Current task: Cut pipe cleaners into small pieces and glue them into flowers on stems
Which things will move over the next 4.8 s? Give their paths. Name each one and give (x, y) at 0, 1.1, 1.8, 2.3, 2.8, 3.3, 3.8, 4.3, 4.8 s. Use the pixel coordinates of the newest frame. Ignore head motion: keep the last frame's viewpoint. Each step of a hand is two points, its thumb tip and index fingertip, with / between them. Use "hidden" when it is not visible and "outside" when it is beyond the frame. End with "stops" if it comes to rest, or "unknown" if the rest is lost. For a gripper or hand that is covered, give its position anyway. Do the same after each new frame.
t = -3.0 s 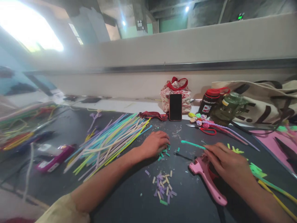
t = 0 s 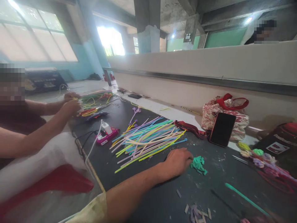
long teal pipe cleaner: hidden (255, 203) (210, 207) (176, 201) (186, 209) (181, 205) (186, 206) (158, 175) (162, 177)
left hand: (191, 162)/(193, 161) (202, 173)/(206, 174) (202, 163)/(201, 167) (210, 179)/(205, 180) (215, 186)/(211, 187) (214, 185)/(209, 185) (218, 191)/(209, 191) (182, 161)/(177, 163) (185, 166)/(178, 166)

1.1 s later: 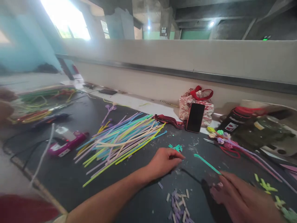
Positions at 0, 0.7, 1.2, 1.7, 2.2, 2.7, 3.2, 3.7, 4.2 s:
long teal pipe cleaner: (220, 174) (187, 191) (157, 196) (166, 201) (162, 198) (166, 197) (137, 175) (142, 175) (141, 177)
left hand: (180, 161)/(184, 160) (179, 152)/(178, 156) (186, 165)/(182, 167) (191, 170)/(188, 172) (190, 170)/(186, 171) (193, 174)/(186, 176) (162, 154)/(157, 157) (165, 158)/(159, 160) (166, 159)/(159, 161)
right hand: (219, 184)/(216, 185) (182, 157)/(183, 171) (185, 150)/(185, 153) (188, 154)/(188, 159) (191, 161)/(187, 159) (195, 168)/(191, 167) (295, 210)/(290, 206) outside (270, 184)/(260, 175)

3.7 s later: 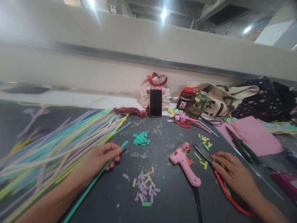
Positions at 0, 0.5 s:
right hand: (214, 165)/(211, 159) (205, 138)/(201, 134)

